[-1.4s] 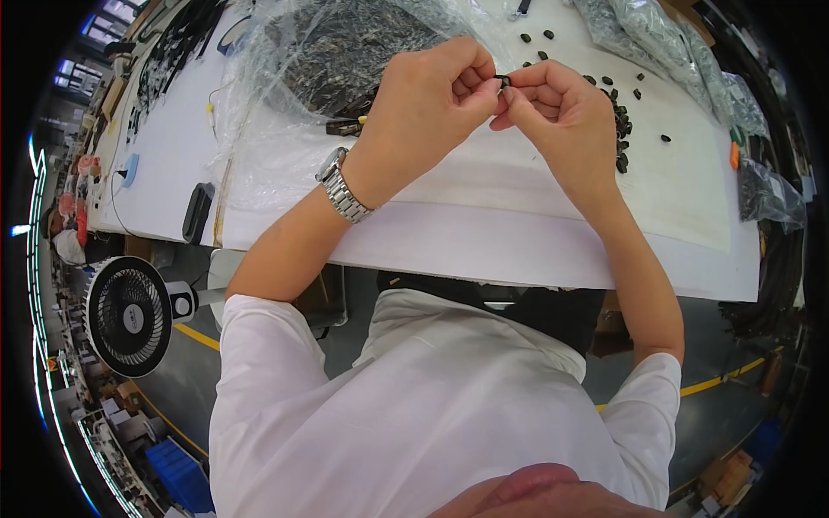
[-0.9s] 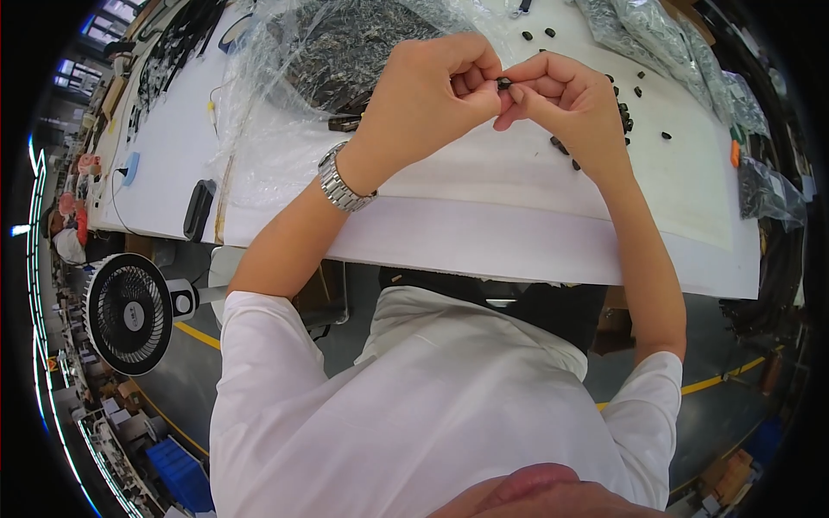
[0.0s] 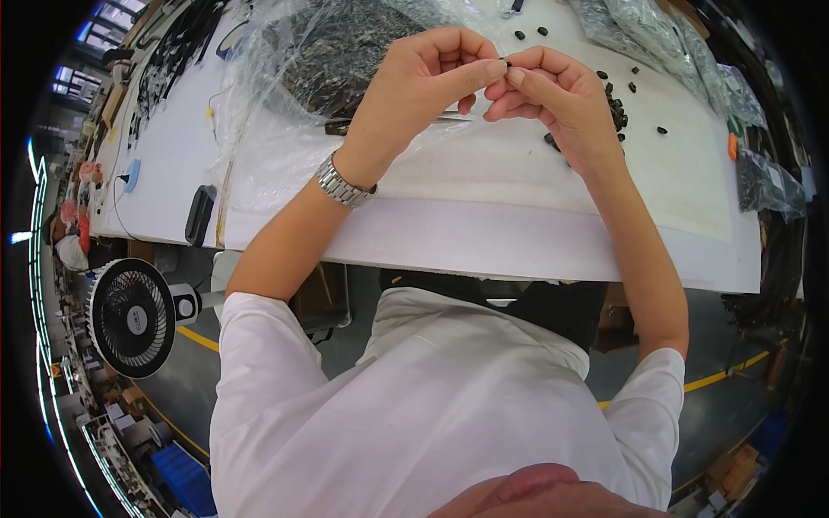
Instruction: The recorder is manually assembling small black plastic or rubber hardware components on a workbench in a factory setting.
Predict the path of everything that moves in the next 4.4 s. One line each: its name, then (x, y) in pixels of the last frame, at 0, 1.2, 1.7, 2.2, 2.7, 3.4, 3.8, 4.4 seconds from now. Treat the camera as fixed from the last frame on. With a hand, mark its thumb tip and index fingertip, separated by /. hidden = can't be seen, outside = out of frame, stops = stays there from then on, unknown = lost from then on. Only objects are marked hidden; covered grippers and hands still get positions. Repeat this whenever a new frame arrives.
small black rubber sleeve: hidden hidden (417, 93) (431, 86) (433, 82) (490, 102) (485, 103) hidden
left hand: (495, 67)/(498, 67) (492, 82)/(489, 80) (436, 73)/(431, 70) (417, 88)/(408, 86) (424, 85)/(415, 82) (485, 98)/(483, 104) (485, 106)/(481, 109) (483, 96)/(474, 93)
right hand: (520, 70)/(500, 70) (511, 74)/(495, 85) (548, 86)/(549, 85) (504, 104)/(509, 91) (498, 106)/(497, 91) (503, 86)/(495, 87) (494, 90)/(490, 92) (496, 85)/(500, 103)

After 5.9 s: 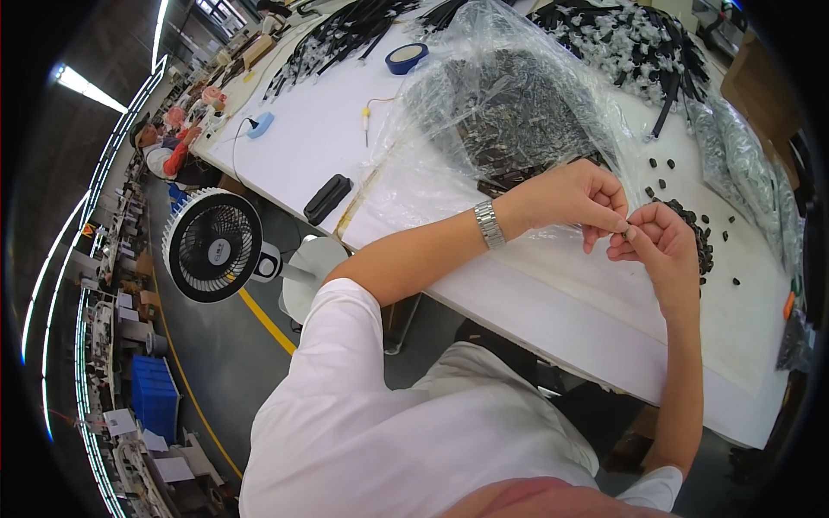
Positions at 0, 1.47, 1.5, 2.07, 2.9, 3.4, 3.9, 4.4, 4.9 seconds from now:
small black rubber sleeve: (627, 229) (633, 208) (634, 209) (624, 203) (622, 207) (616, 214) (618, 213) (622, 204) (629, 197)
left hand: (623, 226)/(616, 226) (623, 199)/(635, 205) (624, 200)/(636, 205) (618, 207)/(618, 195) (614, 205)/(615, 197) (609, 218)/(607, 208) (607, 211)/(609, 206) (624, 200)/(621, 203) (618, 198)/(618, 193)
right hand: (629, 223)/(627, 226) (643, 211)/(641, 198) (643, 211)/(641, 198) (627, 215)/(629, 199) (623, 218)/(624, 213) (626, 224)/(620, 218) (621, 224)/(617, 218) (633, 211)/(622, 203) (634, 207)/(628, 200)

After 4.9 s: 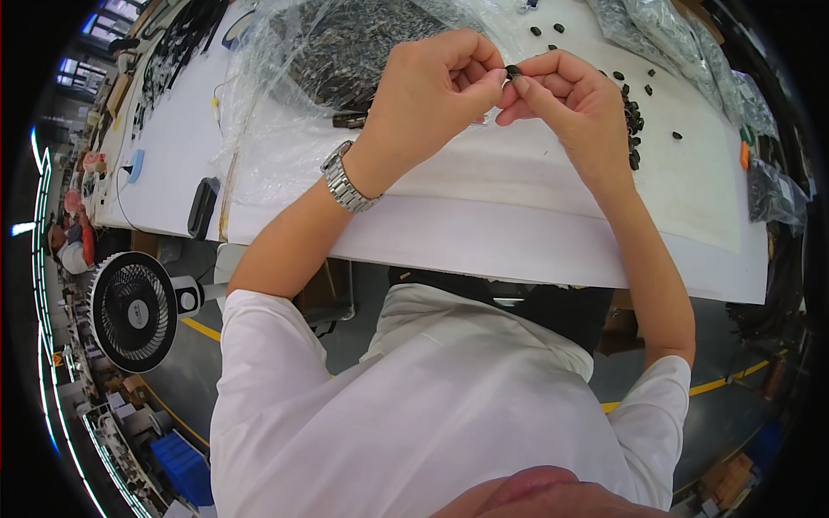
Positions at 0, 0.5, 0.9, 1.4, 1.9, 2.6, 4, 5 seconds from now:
small black rubber sleeve: (512, 71) (507, 75) (519, 67) (516, 72) (537, 60) hidden hidden hidden
small black rubber sleeve: hidden hidden hidden hidden hidden (477, 81) (516, 88) (507, 82)
left hand: (498, 76)/(497, 71) (500, 80)/(495, 72) (508, 69)/(512, 70) (506, 73)/(509, 68) (478, 59)/(476, 59) (464, 82)/(464, 77) (493, 81)/(503, 69) (505, 88)/(515, 75)
right hand: (521, 80)/(513, 76) (518, 86)/(512, 80) (534, 75)/(512, 74) (530, 72)/(507, 75) (549, 66)/(542, 71) (521, 87)/(518, 73) (536, 75)/(516, 85) (534, 89)/(513, 90)

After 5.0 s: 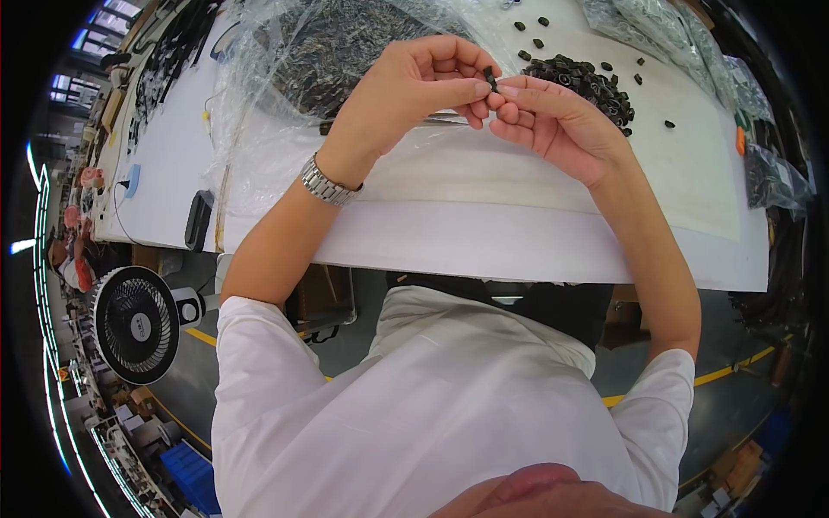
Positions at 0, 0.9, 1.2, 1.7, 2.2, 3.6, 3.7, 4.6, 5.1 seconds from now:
small black rubber sleeve: (491, 80) (490, 79) (484, 81) (487, 86) (491, 101) (501, 63) (504, 69) (494, 77) (490, 74)
left hand: (488, 86)/(498, 73) (484, 82)/(490, 72) (471, 81)/(477, 72) (477, 80)/(494, 66) (478, 98)/(481, 92) (488, 58)/(501, 64) (487, 60)/(506, 66) (483, 79)/(481, 71) (483, 74)/(479, 69)
right hand: (519, 85)/(498, 87) (500, 87)/(494, 89) (491, 92)/(491, 94) (498, 76)/(487, 83) (503, 99)/(499, 100) (512, 69)/(517, 66) (514, 72)/(516, 65) (504, 82)/(499, 68) (497, 88)/(497, 75)

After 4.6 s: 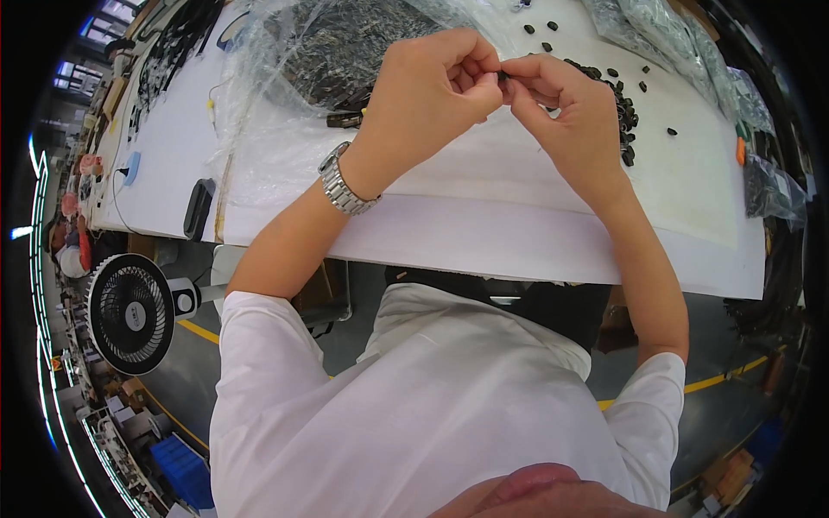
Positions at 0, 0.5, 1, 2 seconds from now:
left hand: (491, 79)/(490, 71) (491, 74)/(488, 69) (497, 66)/(495, 69) (497, 57)/(498, 67)
right hand: (512, 82)/(508, 69) (505, 88)/(505, 76) (519, 72)/(503, 63) (523, 67)/(499, 65)

